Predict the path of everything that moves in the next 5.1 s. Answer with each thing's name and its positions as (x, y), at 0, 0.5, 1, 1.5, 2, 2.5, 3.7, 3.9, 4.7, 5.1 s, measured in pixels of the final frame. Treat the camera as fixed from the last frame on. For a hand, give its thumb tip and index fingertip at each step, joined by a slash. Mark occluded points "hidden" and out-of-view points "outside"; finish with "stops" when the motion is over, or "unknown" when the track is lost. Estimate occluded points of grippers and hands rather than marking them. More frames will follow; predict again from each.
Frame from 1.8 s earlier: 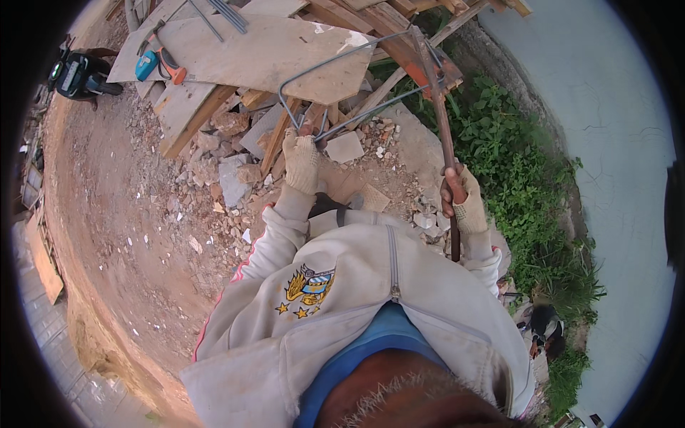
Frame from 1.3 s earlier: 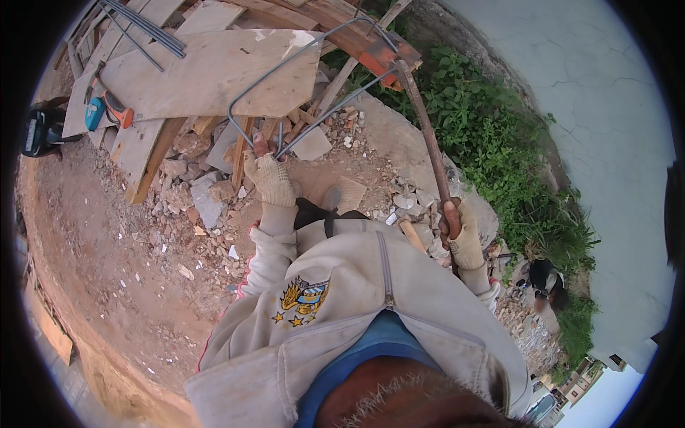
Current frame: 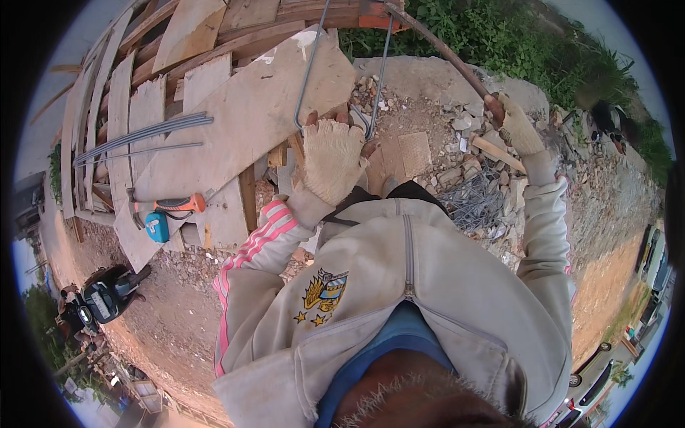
rectangular bent rebar stirrup: (342, 66) (346, 58) (342, 65) (344, 61) (335, 71) (381, 46) outside (501, 110) hidden hidden
long rusty rebar bending bar: (449, 56) (471, 78) (482, 86) (485, 95) (496, 120) (499, 85) hidden hidden (423, 266) (420, 284)
left hand: (369, 144)/(354, 135) (365, 136)/(355, 135) (365, 132)/(356, 128) (367, 116)/(357, 108) (357, 118)/(345, 112) (354, 102)/(346, 90) outside (474, 56)/(419, 43) (499, 190)/(491, 179) (490, 217)/(492, 203)
right hand: (488, 97)/(491, 109) (518, 150)/(519, 164) (530, 180)/(532, 182) (517, 180)/(525, 182) (512, 180)/(524, 180) (538, 190)/(545, 188) (454, 200)/(455, 201) (452, 149)/(454, 151) (410, 282)/(407, 285) (419, 288)/(414, 291)

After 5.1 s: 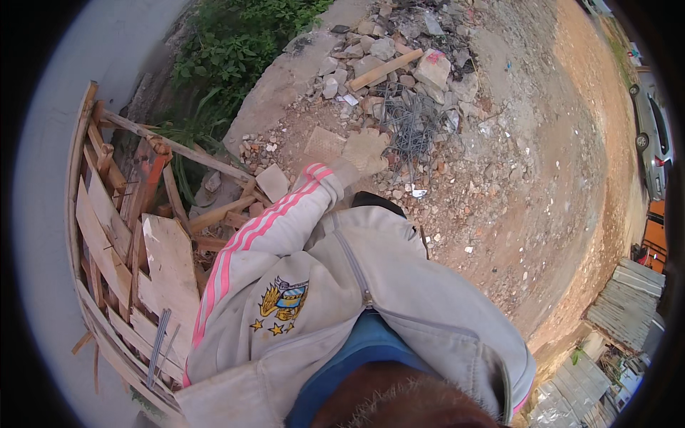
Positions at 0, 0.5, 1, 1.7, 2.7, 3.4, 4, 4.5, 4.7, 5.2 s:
long rusty rebar bending bar: (424, 240) (357, 149) (219, 94) (133, 294) (139, 321) (127, 286) stops
thin gray steel rod: hidden hidden hidden hidden (165, 343) (99, 250) (117, 204) (126, 204) (127, 201) (130, 210)
left hand: (384, 157)/(375, 144) (238, 233)/(229, 224) (183, 358)/(187, 359) (157, 327)/(161, 343) (158, 347)/(160, 345) (94, 247)/(97, 245) (113, 201)/(117, 203) (125, 198)/(128, 207) stops
right hand: (425, 244)/(426, 248) (383, 139)/(388, 145) (283, 118)/(294, 117) (153, 256)/(148, 248) (150, 288)/(144, 280) (136, 194)/(141, 185) (164, 134)/(169, 129) (169, 134)/(176, 127) (171, 131)/(180, 125) (168, 141)/(174, 134)

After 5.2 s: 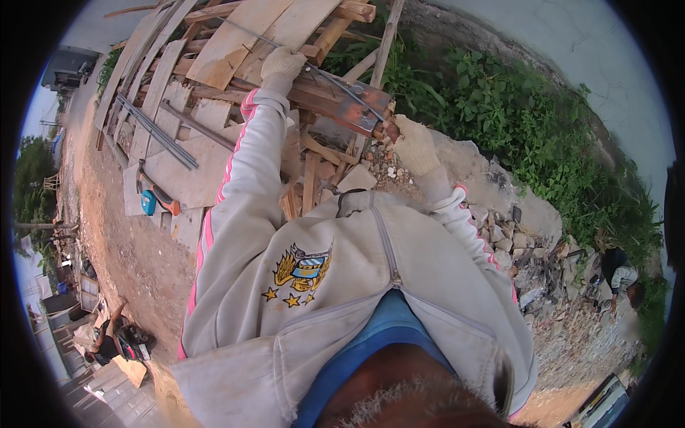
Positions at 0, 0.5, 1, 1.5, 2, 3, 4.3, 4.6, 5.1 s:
long rusty rebar bending bar: (205, 131) (205, 131) (187, 137) (210, 125) (173, 109) (433, 191) (476, 150) (443, 120) (459, 134)
thin gray steel rod: (300, 61) (309, 51) (309, 51) (309, 51) (309, 51) (309, 51) (309, 51) (309, 51) (311, 58)
left hand: (306, 55)/(299, 57) (209, 85)/(202, 92) (167, 174)/(150, 186) (171, 169)/(158, 173) (252, 152)/(243, 133) (349, 169)/(346, 145) (144, 190)/(141, 193) (182, 126)/(185, 120) (304, 45)/(298, 44)
right hand: (389, 124)/(397, 125) (391, 112)/(396, 113) (254, 156)/(258, 137) (256, 140)/(259, 131) (237, 165)/(259, 145) (399, 239)/(412, 236) (457, 161)/(465, 170) (448, 181)/(456, 189) (486, 186)/(495, 188)

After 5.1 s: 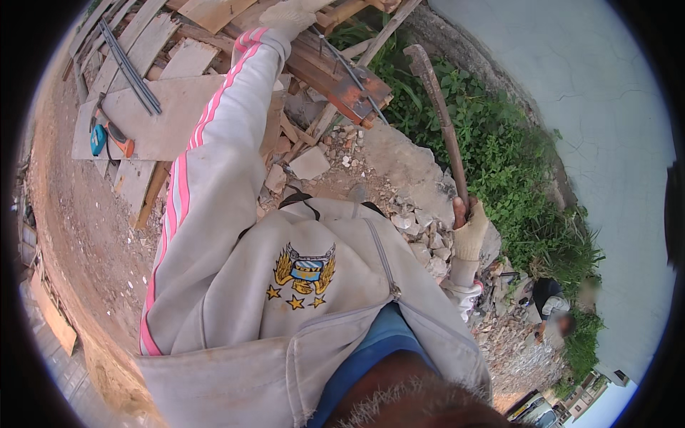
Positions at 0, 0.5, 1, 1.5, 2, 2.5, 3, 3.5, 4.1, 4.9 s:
long rusty rebar bending bar: (449, 144) (459, 143) (453, 119) (453, 127) (445, 129) (433, 180) (438, 200) (423, 211) (428, 191) (437, 197)
thin gray steel rod: (312, 29) (325, 36) (318, 37) (310, 33) (303, 29) (308, 21) (315, 16) (345, 41) (313, 14) (314, 18)
left hand: (311, 14)/(303, 12) (314, 9)/(317, 11) (313, 15)/(318, 16) (307, 16)/(303, 15) (303, 18)/(293, 15) (312, 14)/(302, 9) (342, 32)/(338, 21) (330, 34)/(329, 24) (329, 38)/(329, 27) (332, 43)/(336, 32)
right hand: (457, 196)/(462, 200) (484, 165)/(494, 164) (485, 134)/(496, 125) (482, 145)/(496, 139) (532, 168)/(532, 162) (477, 276)/(480, 276) (452, 304)/(456, 301) (437, 288)/(441, 288) (446, 283)/(454, 287) (455, 305)/(461, 298)

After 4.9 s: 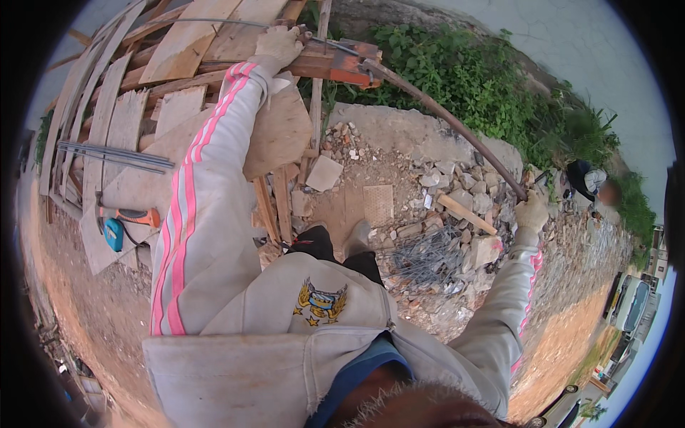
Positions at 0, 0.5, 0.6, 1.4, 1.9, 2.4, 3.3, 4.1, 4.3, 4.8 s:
long rusty rebar bending bar: (455, 124) (446, 149) (433, 156) (470, 260) (443, 173) (456, 157) (464, 152) (442, 164) (432, 171) (420, 180)
left hand: (299, 41)/(296, 32) (309, 38)/(307, 27) (311, 38)/(308, 28) (322, 37)/(315, 30) (316, 37)/(311, 33) (312, 37)/(308, 30) (313, 37)/(307, 31) (312, 39)/(309, 31) (315, 38)/(310, 30) (312, 33)/(306, 27)
right hand: (525, 203)/(526, 195) (483, 255)/(487, 255) (453, 269)/(456, 271) (396, 360)/(393, 370) (444, 278)/(449, 291) (487, 255)/(493, 261) (507, 257)/(514, 262) (464, 277)/(467, 280) (436, 286)/(442, 294) (429, 300)/(425, 312)

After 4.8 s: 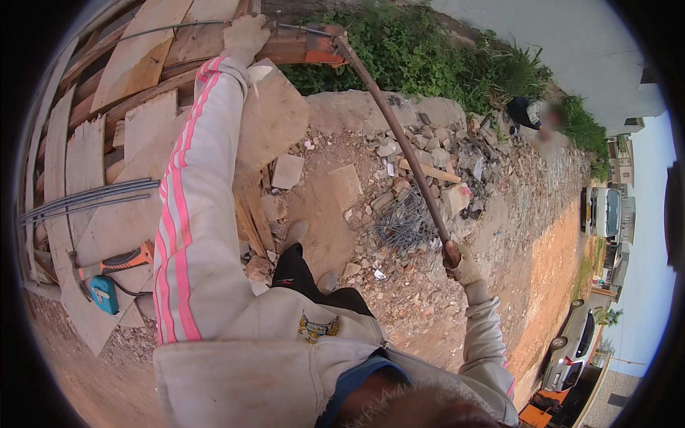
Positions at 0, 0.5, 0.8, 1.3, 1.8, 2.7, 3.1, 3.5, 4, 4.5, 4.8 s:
long rusty rebar bending bar: (401, 139) (385, 158) (427, 147) (396, 143) (408, 130) (400, 142) (404, 156) (405, 148) (405, 136) (389, 144) (394, 147)
thin gray steel rod: (227, 21) (242, 24) (228, 22) (228, 19) (227, 21) (226, 22) (230, 17) (227, 20) (221, 23) stops
left hand: (269, 25)/(260, 21) (265, 24)/(259, 21) (274, 22)/(263, 17) (266, 26)/(262, 18) (265, 31)/(262, 21) (264, 27)/(260, 22) (272, 22)/(266, 18) (273, 23)/(266, 18) (261, 31)/(258, 26) (252, 34)/(252, 27) (254, 32)/(254, 24)
right hand: (447, 241)/(445, 254) (397, 258)/(386, 283) (437, 261)/(428, 279) (434, 257)/(430, 275) (464, 240)/(460, 258) (440, 256)/(437, 277) (413, 281)/(404, 301) (437, 265)/(431, 287) (462, 241)/(460, 261) (445, 253)/(444, 270) (447, 253)/(445, 269)

